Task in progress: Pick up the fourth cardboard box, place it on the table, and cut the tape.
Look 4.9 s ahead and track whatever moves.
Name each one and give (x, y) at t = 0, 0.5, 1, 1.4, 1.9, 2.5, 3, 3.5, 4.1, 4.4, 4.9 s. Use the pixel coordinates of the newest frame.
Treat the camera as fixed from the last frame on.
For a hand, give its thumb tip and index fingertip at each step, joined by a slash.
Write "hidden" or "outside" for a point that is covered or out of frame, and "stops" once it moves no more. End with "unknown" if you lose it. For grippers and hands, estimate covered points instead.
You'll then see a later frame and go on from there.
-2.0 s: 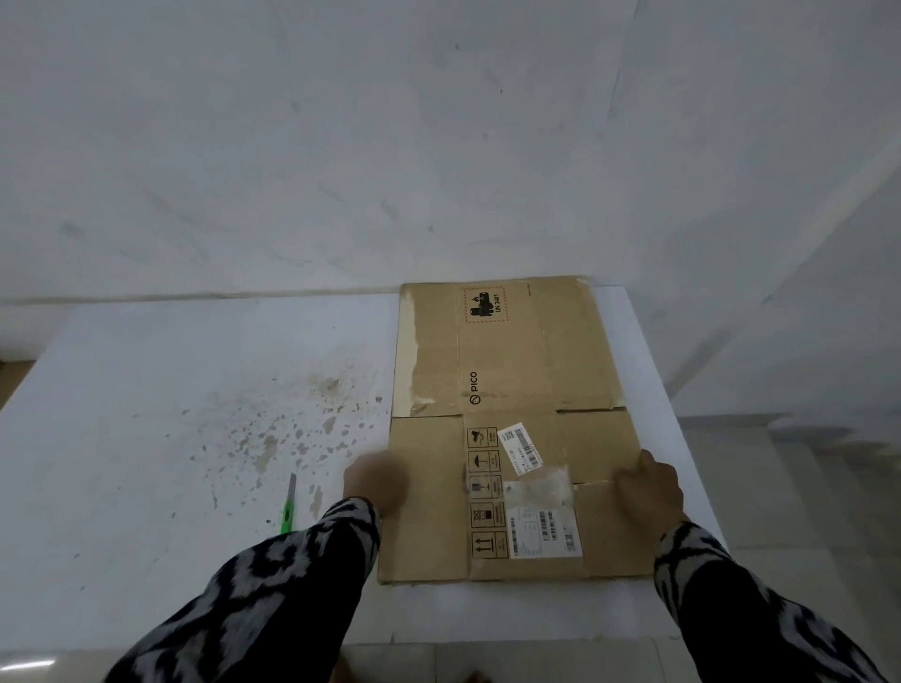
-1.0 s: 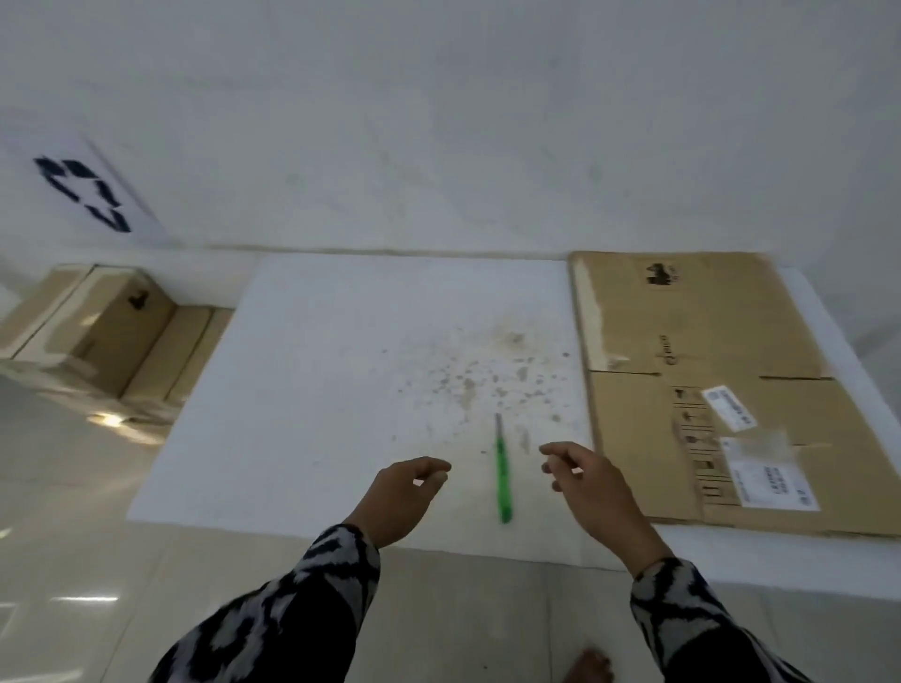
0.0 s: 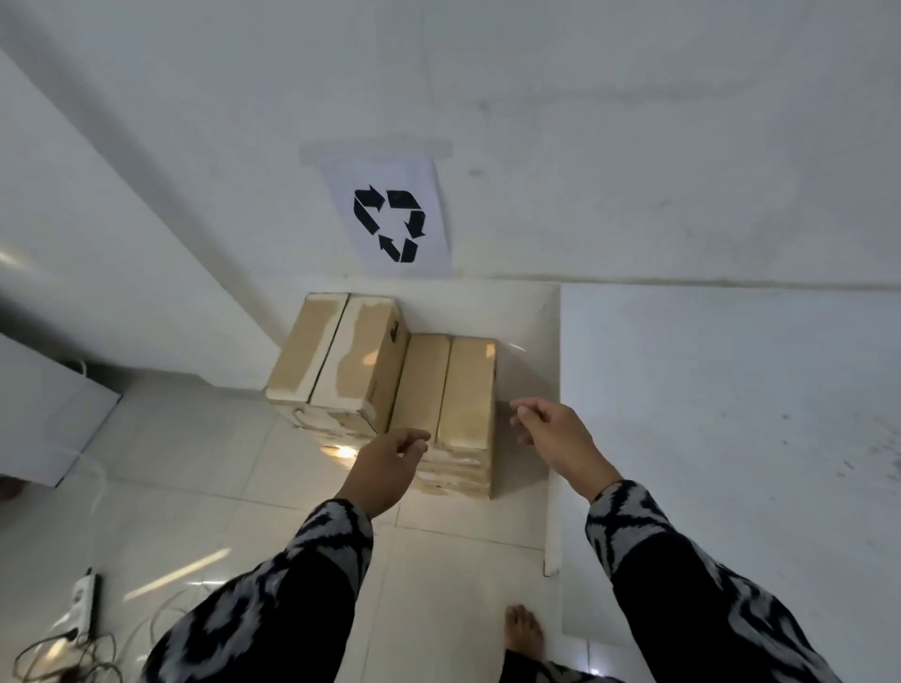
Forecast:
cardboard box with torn tape marks: (339, 360) (339, 360) (360, 367) (379, 365) (577, 380) (851, 434) (849, 411) (875, 394) (877, 371) (838, 380) (763, 393)
left hand: (423, 440)/(434, 437) (317, 352)/(317, 341) (303, 349)/(293, 344) (314, 345)/(308, 343) (527, 384)/(499, 353) (889, 415)/(801, 388) outside/(815, 373) outside/(826, 364) (872, 392)/(851, 425) (828, 340)/(795, 338) (823, 381)/(733, 372)
right hand: (523, 405)/(508, 404) (371, 351)/(375, 349) (339, 343)/(359, 358) (374, 358)/(394, 357) (662, 418)/(664, 409) outside outside outside outside (860, 339)/(890, 313) outside

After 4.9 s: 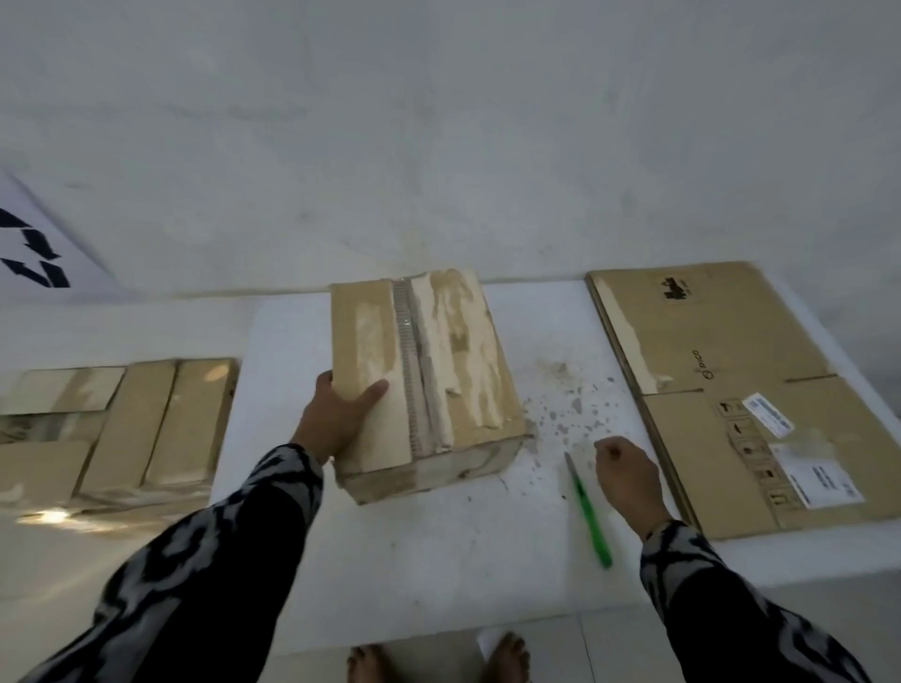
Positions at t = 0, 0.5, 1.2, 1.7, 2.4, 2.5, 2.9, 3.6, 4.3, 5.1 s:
cardboard box with torn tape marks: (425, 383) (453, 387) stops
green utility knife: (590, 513) (614, 459) (472, 319) (446, 313) hidden hidden hidden (441, 318) (445, 334) (446, 335)
left hand: (386, 376)/(346, 374) (423, 386)/(378, 386) (418, 300)/(409, 290) (411, 295)/(410, 291) (411, 294)/(419, 286) stops
right hand: (603, 442)/(593, 449) (609, 464)/(614, 481) (473, 326)/(463, 299) (445, 317)/(445, 289) (433, 324)/(445, 288) (432, 324)/(444, 288) (428, 323)/(440, 295) (438, 326)/(436, 324) (447, 341)/(441, 346) (452, 354)/(448, 348)

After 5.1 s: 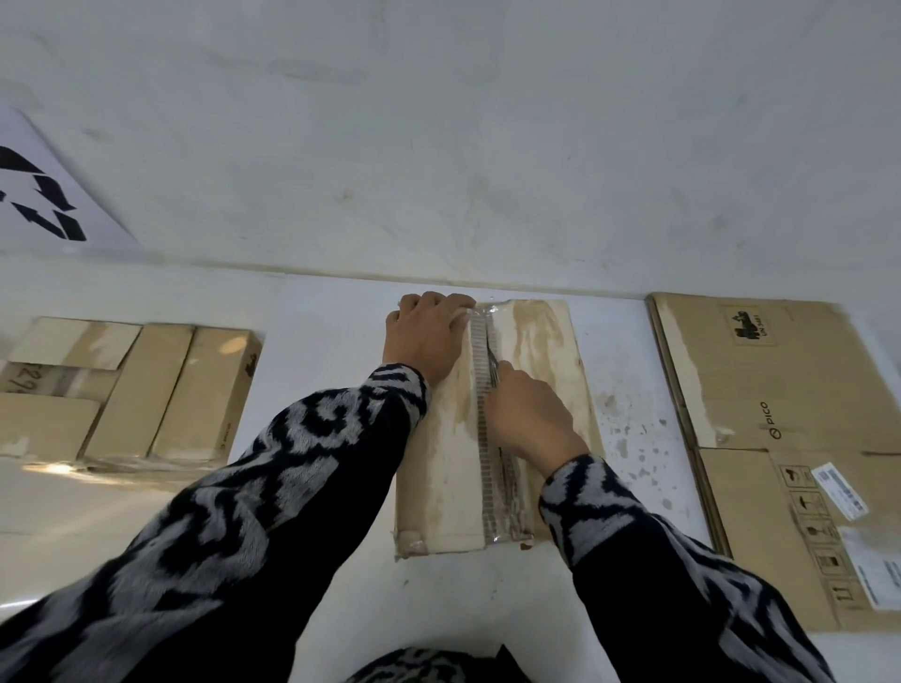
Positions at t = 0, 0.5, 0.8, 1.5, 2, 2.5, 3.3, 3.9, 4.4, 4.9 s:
cardboard box with torn tape marks: (493, 425) (492, 425) (493, 426) (493, 426) (494, 427) (496, 433) (502, 439) stops
green utility knife: (494, 363) (493, 367) (492, 366) (497, 394) (502, 422) (513, 433) (519, 481) (519, 528) (526, 557) (550, 607)
left hand: (459, 311)/(467, 300) (478, 329)/(468, 301) (478, 328)/(469, 301) (472, 325)/(467, 300) (474, 327)/(467, 303) (464, 427)/(455, 382) (468, 426)/(461, 384) (466, 427)/(460, 385) stops
right hand: (502, 392)/(495, 380) (503, 400)/(495, 382) (503, 402)/(497, 368) (505, 412)/(496, 414) (512, 437)/(501, 420) (518, 443)/(499, 443) (525, 497)/(519, 506) (522, 545)/(509, 510) (531, 583)/(523, 535) (523, 623)/(525, 544)

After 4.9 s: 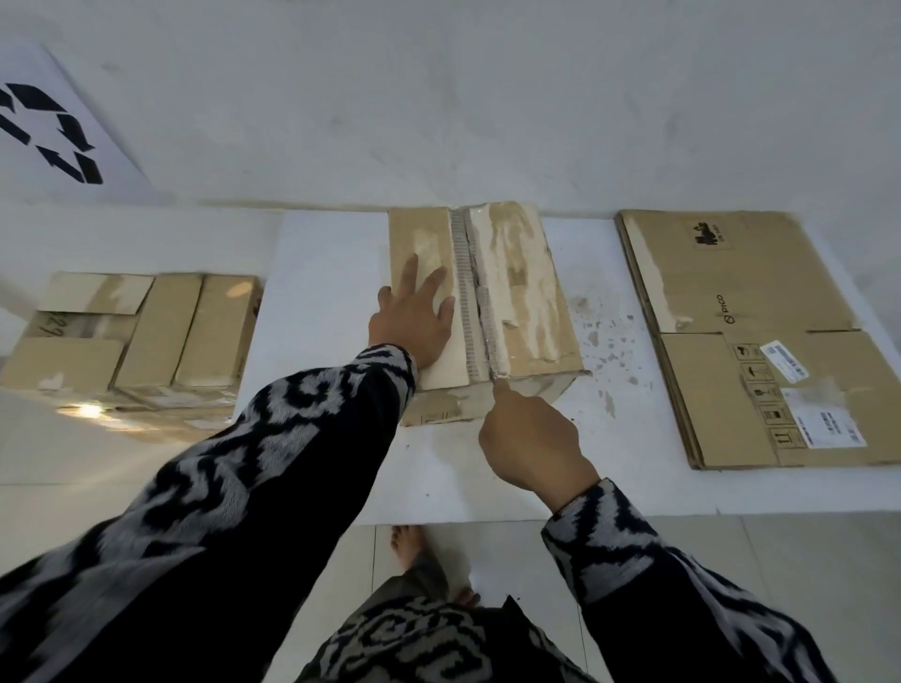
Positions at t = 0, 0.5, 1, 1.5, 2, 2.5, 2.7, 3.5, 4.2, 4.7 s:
green utility knife: (520, 409) (542, 443) (495, 398) (495, 387) (490, 398) (490, 393) (494, 395) (503, 388) (503, 376) (509, 371)
left hand: (449, 296)/(442, 267) (457, 399)/(456, 337) (431, 359)/(431, 350) (435, 354)/(436, 353) (434, 360)/(436, 334) (434, 361)/(435, 333) (436, 363)/(437, 331) (434, 363)/(437, 332) (439, 364)/(441, 335) (436, 365)/(439, 341)
right hand: (497, 415)/(500, 370) (550, 451)/(542, 423) (513, 402)/(494, 392) (512, 389)/(498, 385) (501, 406)/(498, 384) (507, 400)/(501, 390) (510, 401)/(506, 391) (520, 399)/(515, 387) (520, 382)/(515, 372) (529, 380)/(525, 380)

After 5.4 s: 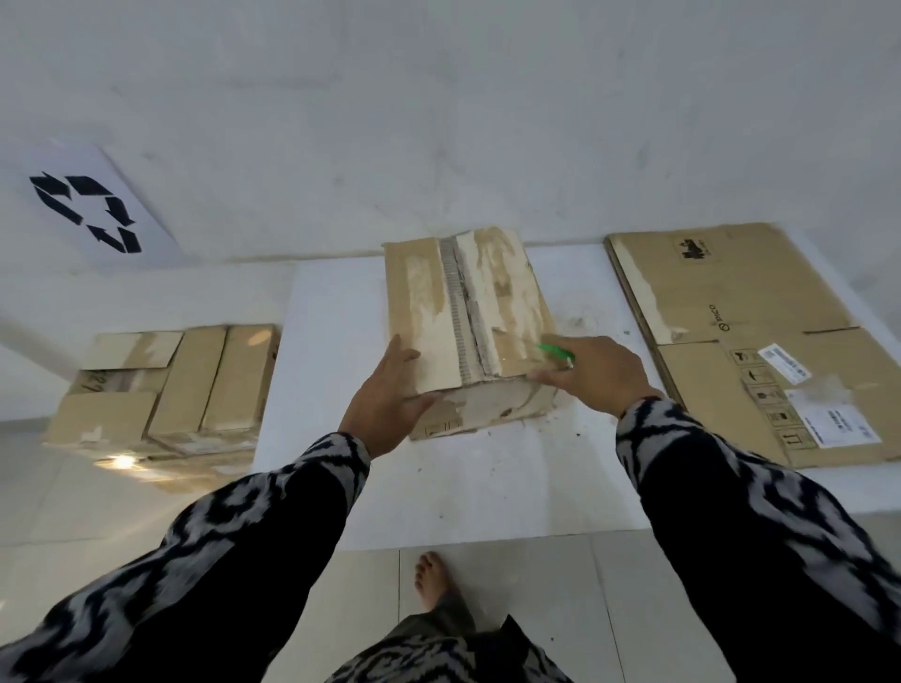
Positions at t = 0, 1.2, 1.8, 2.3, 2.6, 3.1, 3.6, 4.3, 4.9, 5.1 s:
cardboard box with torn tape marks: (469, 328) (466, 325) (457, 322) (496, 315) stops
green utility knife: (552, 351) (551, 240) (555, 286) (585, 342) (586, 347) (510, 423) (504, 407) (504, 395) (528, 389) (556, 391)
left hand: (438, 388)/(408, 340) (479, 368)/(418, 329) (491, 339)/(452, 305) (489, 398)/(475, 345) (462, 378)/(458, 365) (456, 373)/(451, 378) (457, 374)/(451, 378) (455, 378)/(459, 354) (453, 379)/(459, 358) (451, 380)/(457, 363)
right hand: (531, 360)/(543, 333) (543, 245)/(549, 246) (538, 292)/(549, 274) (561, 337)/(588, 334) (565, 343)/(584, 333) (525, 424)/(523, 452) (512, 401)/(514, 428) (512, 390)/(517, 411) (537, 387)/(541, 409) (564, 388)/(567, 411)

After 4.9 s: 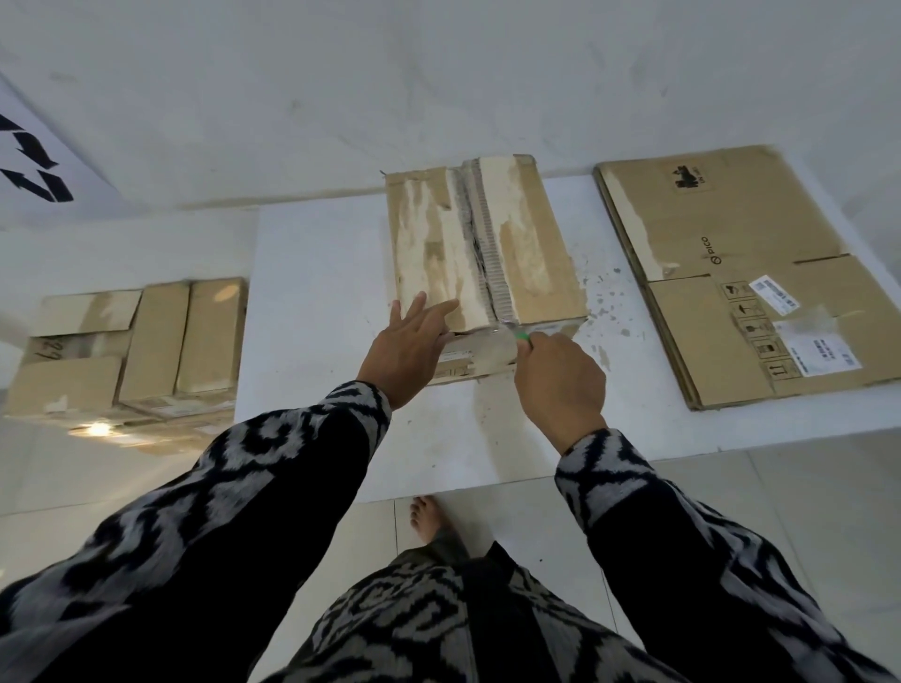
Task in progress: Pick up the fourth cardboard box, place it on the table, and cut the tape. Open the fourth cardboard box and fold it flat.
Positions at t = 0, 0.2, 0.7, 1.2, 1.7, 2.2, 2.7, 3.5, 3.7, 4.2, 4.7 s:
cardboard box with torn tape marks: (481, 265) (482, 264) (483, 267) (484, 261) (486, 264) (461, 248) (470, 270) (423, 240) (445, 250) (521, 250) (497, 257)
green utility knife: (522, 337) (551, 337) (619, 380) (640, 381) (640, 381) (640, 381) (640, 381) (640, 381) hidden hidden hidden
left hand: (440, 330)/(446, 306) (439, 331)/(444, 312) (446, 333)/(446, 309) (443, 331)/(442, 301) (428, 310)/(412, 297) (429, 260)/(392, 231) (434, 336)/(374, 310) (386, 224)/(389, 274) (462, 233)/(445, 282) (591, 300)/(587, 283) (386, 297)/(393, 303)
right hand: (531, 334)/(534, 356) (559, 333)/(561, 357) (618, 401)/(622, 391) (540, 310)/(555, 262) (540, 317)/(551, 279) (546, 305)/(541, 285) (580, 287)/(558, 294) (452, 215)/(427, 210) (490, 190)/(459, 206) (597, 258)/(591, 295) (600, 263)/(593, 308)

